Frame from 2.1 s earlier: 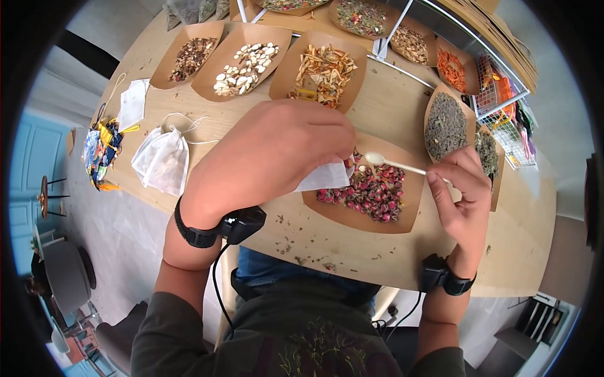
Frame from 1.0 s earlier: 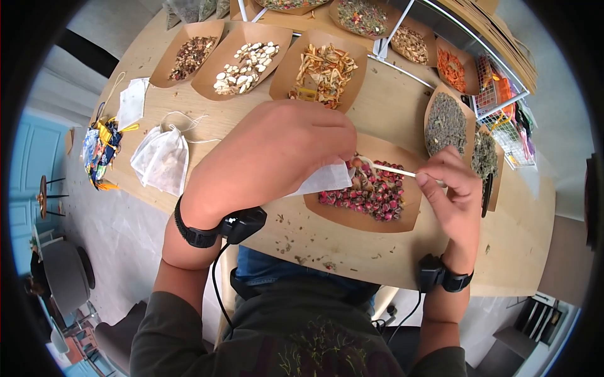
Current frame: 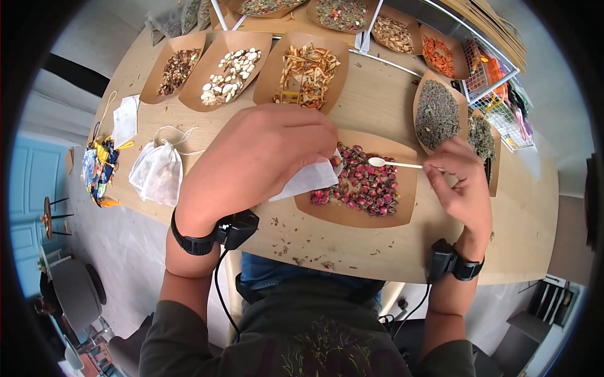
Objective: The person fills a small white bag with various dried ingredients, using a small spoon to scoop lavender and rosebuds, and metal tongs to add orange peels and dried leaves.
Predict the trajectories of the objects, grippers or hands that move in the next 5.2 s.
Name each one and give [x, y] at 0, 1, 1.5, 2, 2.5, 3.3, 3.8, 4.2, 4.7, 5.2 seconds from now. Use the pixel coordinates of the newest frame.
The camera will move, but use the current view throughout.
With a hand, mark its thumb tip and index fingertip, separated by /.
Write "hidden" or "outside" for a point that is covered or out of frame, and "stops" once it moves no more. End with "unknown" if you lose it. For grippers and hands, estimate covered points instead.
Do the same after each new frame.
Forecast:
small white spoon: [402, 165] [377, 177] [366, 170] [389, 172] [384, 173] [386, 172] [379, 181] [375, 164] [384, 174] [372, 181]
right hand: [429, 171]/[426, 168] [405, 182]/[401, 179] [400, 179]/[397, 169] [417, 176]/[415, 171] [408, 175]/[407, 174] [415, 175]/[413, 170] [405, 183]/[402, 183] [401, 178]/[399, 174] [414, 181]/[412, 177] [402, 183]/[399, 183]

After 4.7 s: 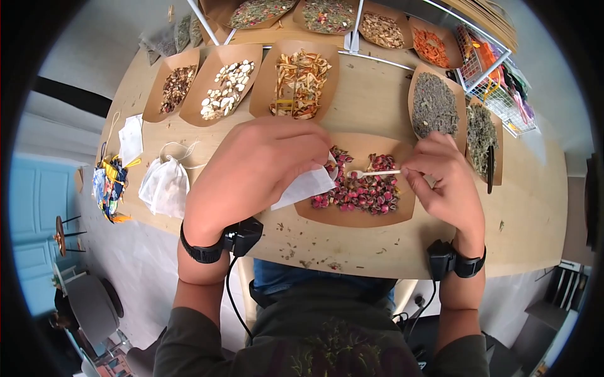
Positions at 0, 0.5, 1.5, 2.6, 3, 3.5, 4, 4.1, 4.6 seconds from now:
small white spoon: [382, 172] [371, 180] [377, 180] [378, 174] [388, 168] hidden hidden hidden hidden
small white drawstring bag: [308, 185] [307, 186] [308, 184] [351, 167] [356, 157] [374, 175] [384, 176] [384, 181] [389, 186]
left hand: [313, 165]/[315, 156] [310, 164]/[315, 153] [310, 164]/[315, 153] [313, 150]/[313, 148] [314, 144]/[316, 147] [338, 177]/[341, 166] [360, 207]/[368, 151] [356, 192]/[364, 140] [350, 193]/[350, 180]
right hand: [413, 177]/[410, 173] [401, 179]/[398, 180] [408, 180]/[405, 179] [411, 177]/[410, 175] [419, 178]/[420, 177] [376, 226]/[385, 182] [384, 194]/[384, 172] [390, 196]/[388, 170] [360, 225]/[375, 144]

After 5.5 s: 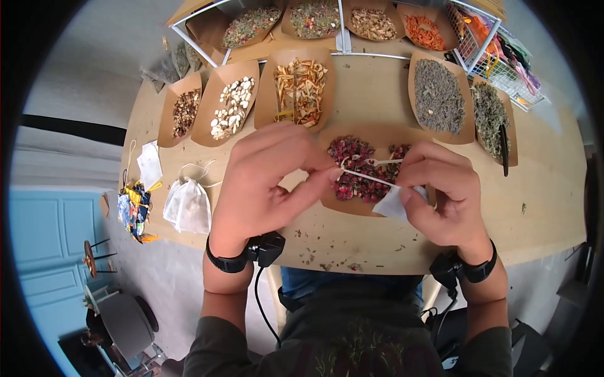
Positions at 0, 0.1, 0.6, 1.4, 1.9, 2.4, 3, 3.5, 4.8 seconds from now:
small white spoon: [389, 162] [389, 162] [389, 162] [389, 162] [399, 187] [373, 130] [378, 122] [437, 97] [441, 114]
small white drawstring bag: [396, 203] [394, 200] [333, 206] [202, 209] stops
paper tray of dried rosebuds: [372, 171] [372, 171] [372, 171] [376, 170] [384, 167] [364, 117] [369, 100] [373, 95] [371, 92]
left hand: [334, 180]/[322, 166] [339, 178]/[326, 142] [301, 236]/[300, 198] [192, 207]/[176, 190] [259, 160]/[247, 144] [254, 153]/[245, 139] [341, 194]/[340, 172] [372, 154]/[381, 137] [157, 166]/[149, 166]
right hand: [406, 195]/[404, 190] [410, 185]/[406, 180] [409, 180]/[403, 169] [449, 187]/[434, 175] [420, 235]/[410, 220] [378, 182]/[383, 180] [401, 167]/[399, 161] [449, 138]/[451, 136] [472, 116]/[472, 113]

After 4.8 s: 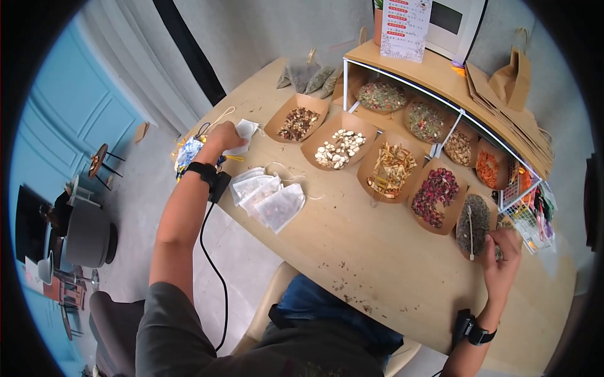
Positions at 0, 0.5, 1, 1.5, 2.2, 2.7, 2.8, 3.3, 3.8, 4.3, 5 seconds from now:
small white drawstring bag: [243, 136] [242, 135] [231, 128] [448, 239] [452, 257] [452, 267] [452, 262] [436, 276] [434, 275] [436, 274] [442, 240]
left hand: [243, 143]/[235, 138] [243, 143]/[236, 142] [227, 121]/[223, 120] [415, 228]/[421, 222] [440, 241]/[455, 233] [426, 269]/[438, 259] [426, 270]/[435, 260] [422, 274]/[426, 264] [415, 276]/[424, 267] [423, 272]/[430, 262] [423, 226]/[429, 222]
right hand: [491, 239]/[492, 237] [485, 244]/[487, 243] [485, 245]/[486, 243] [472, 255]/[476, 242] [452, 267]/[451, 263] [446, 266]/[454, 260] [448, 269]/[452, 261] [429, 291]/[431, 281] [430, 287]/[433, 277] [431, 289]/[435, 282] [482, 263]/[479, 262]

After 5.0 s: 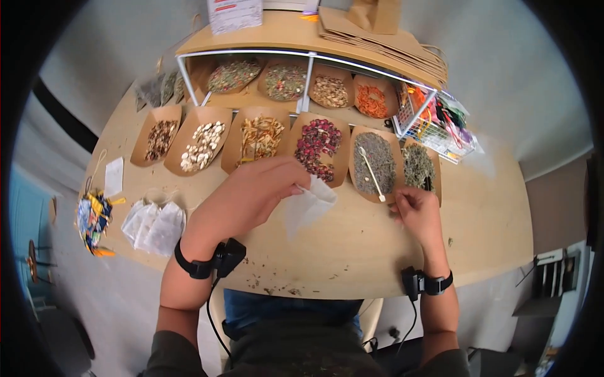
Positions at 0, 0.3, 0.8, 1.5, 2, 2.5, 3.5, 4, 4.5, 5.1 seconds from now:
small white spoon: [372, 173] [369, 229] [332, 237] [332, 237] [342, 232] [341, 239] [330, 214] [330, 206] [369, 207] [351, 206]
small white drawstring bag: [308, 205] [290, 202] [288, 197] [299, 223] [288, 200] [296, 214] [291, 209] [297, 210] [287, 216] [289, 225]
paper tray of dried lavender: [375, 165] [371, 216] [333, 225] stops
left hand: [295, 193]/[300, 186] [285, 184]/[290, 178] [282, 184]/[289, 179] [286, 217]/[300, 210] [266, 193]/[281, 187] [279, 207]/[288, 202] [266, 202]/[287, 199] [286, 212]/[291, 204] [283, 210]/[283, 199] [288, 223]/[292, 209]
right hand: [398, 195]/[395, 195] [407, 243]/[403, 242] [391, 214]/[381, 209] [338, 223]/[328, 213] [368, 223]/[364, 215] [366, 237]/[369, 233] [359, 211]/[356, 204] [363, 210]/[358, 201] [396, 206]/[391, 201] [380, 210]/[376, 206]

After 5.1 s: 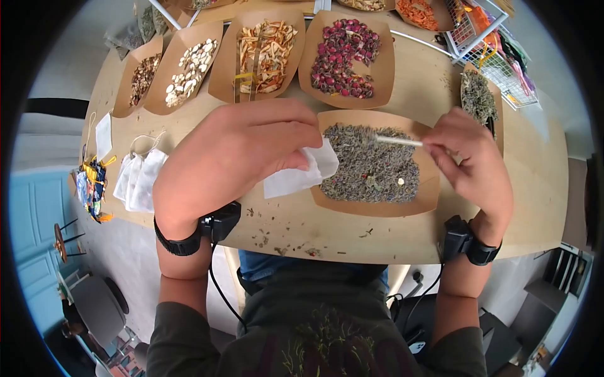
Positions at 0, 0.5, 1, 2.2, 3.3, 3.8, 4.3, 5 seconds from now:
small white spoon: [398, 140] [413, 160] [395, 159] [414, 132] [371, 148] [421, 160] [385, 161] [405, 139]
small white drawstring bag: [302, 172] [311, 165] [305, 163] stops
left hand: [301, 167]/[306, 145] [304, 165]/[307, 150] [305, 162]/[315, 142] [304, 151]/[300, 130] stops
right hand: [438, 152]/[434, 145] [450, 166]/[445, 161] [423, 162]/[419, 156] [451, 147]/[449, 138] [411, 162]/[403, 150] [455, 161]/[451, 154] [415, 163]/[410, 156] [447, 152]/[445, 144]

